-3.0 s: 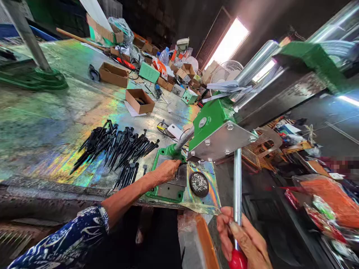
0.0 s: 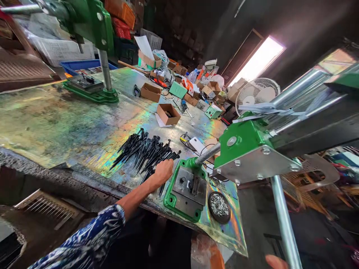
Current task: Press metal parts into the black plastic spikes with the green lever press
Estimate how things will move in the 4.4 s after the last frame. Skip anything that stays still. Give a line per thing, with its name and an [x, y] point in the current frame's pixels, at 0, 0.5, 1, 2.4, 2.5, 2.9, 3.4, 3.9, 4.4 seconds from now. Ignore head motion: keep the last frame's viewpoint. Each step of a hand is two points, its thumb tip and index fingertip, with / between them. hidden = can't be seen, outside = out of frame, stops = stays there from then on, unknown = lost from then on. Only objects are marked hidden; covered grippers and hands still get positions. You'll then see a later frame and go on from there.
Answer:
black plastic spike: hidden hidden hidden [183, 184] [184, 185] [181, 190] [182, 197] [180, 197] [184, 192]
left hand: [169, 167]/[170, 166] [177, 159]/[177, 159] [172, 166]/[175, 161] [191, 189]/[185, 187] [192, 192]/[187, 190] [191, 194]/[185, 192] [187, 198]/[183, 196] [186, 200]/[182, 197] [193, 198]/[194, 198]

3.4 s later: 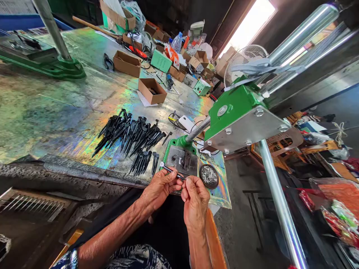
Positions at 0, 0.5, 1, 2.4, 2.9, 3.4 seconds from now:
steel press lever with red knob: [282, 203] [282, 203] [282, 203] [280, 205] [279, 204] [253, 193]
black plastic spike: [173, 173] [172, 173] [176, 168] [186, 151] [191, 153] [195, 154]
left hand: [179, 173]/[175, 172] [178, 174]/[174, 172] [185, 172]/[185, 172] [186, 155]/[187, 156] [184, 159]/[189, 158] [185, 159]/[190, 158]
right hand: [188, 178]/[186, 181] [189, 179]/[186, 184] [189, 177]/[188, 182] [297, 225]/[265, 207] [301, 231]/[266, 208] [243, 207]/[236, 199]

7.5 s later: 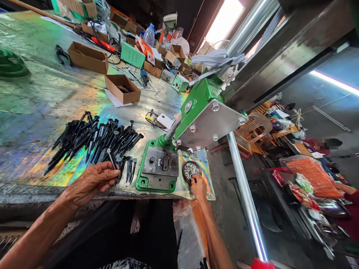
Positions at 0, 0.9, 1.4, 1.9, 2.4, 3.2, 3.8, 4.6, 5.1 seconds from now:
steel press lever with red knob: [247, 197] [247, 197] [247, 197] [247, 197] [247, 197] [247, 197] [247, 197] [232, 194] [223, 193]
black plastic spike: [113, 162] [142, 172] [150, 173] [153, 180] [150, 178] [155, 169] [163, 151] [170, 153] [175, 154]
left hand: [122, 172]/[115, 174] [155, 180]/[150, 177] [159, 177]/[160, 179] [157, 180]/[159, 182] [155, 181]/[157, 183] [160, 172]/[161, 174] [165, 157]/[166, 158] [163, 161]/[169, 159] [166, 162]/[170, 159]
right hand: [191, 176]/[191, 178] [193, 173]/[193, 178] [166, 189]/[163, 195] [165, 191]/[165, 198] [162, 193]/[162, 200] [161, 180]/[161, 180] [219, 204]/[214, 193] unknown

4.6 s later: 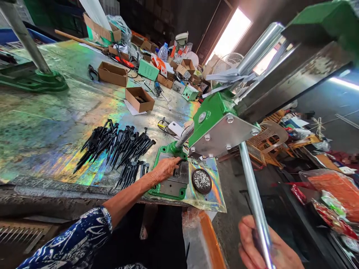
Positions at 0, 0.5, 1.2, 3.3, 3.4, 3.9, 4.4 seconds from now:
steel press lever with red knob: [246, 203] [237, 200] [225, 189] hidden hidden [263, 205] [263, 205]
black plastic spike: [182, 159] [186, 160] [185, 163] hidden hidden [152, 145] [156, 150]
left hand: [175, 167]/[181, 165] [177, 167]/[181, 164] [178, 168]/[181, 166] [141, 170]/[141, 166] [142, 163]/[144, 160] [152, 151]/[152, 148] [150, 151]/[150, 150]

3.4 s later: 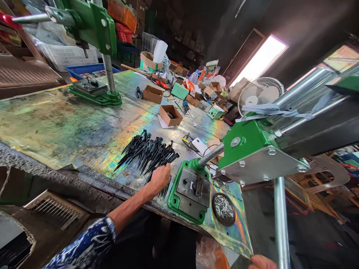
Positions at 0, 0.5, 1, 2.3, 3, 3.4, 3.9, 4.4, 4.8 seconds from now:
black plastic spike: hidden [177, 157] [179, 162] [177, 165] stops
black plastic spike: hidden hidden hidden hidden [194, 192] [190, 197] [182, 195] stops
left hand: [167, 173]/[168, 170] [176, 163]/[175, 160] [174, 162]/[174, 162] [176, 164]/[172, 163] [202, 199]/[198, 196] [199, 203]/[193, 200] [191, 194]/[184, 196] [191, 195]/[183, 197] [191, 198]/[185, 195]

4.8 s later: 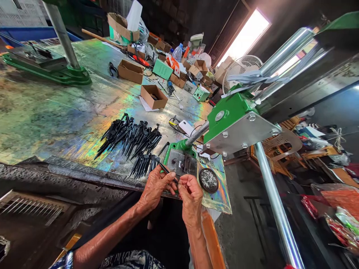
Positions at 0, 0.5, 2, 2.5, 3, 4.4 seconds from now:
steel press lever with red knob: [277, 205] [277, 205] hidden hidden [248, 195] [251, 196]
black plastic spike: [169, 173] [175, 165] [186, 155] [192, 156] [196, 157] [195, 158]
left hand: [179, 174]/[173, 173] [185, 171]/[181, 173] [189, 159]/[187, 162] [189, 161]/[189, 160] stops
right hand: [179, 183]/[180, 180] [184, 177]/[186, 175] unknown

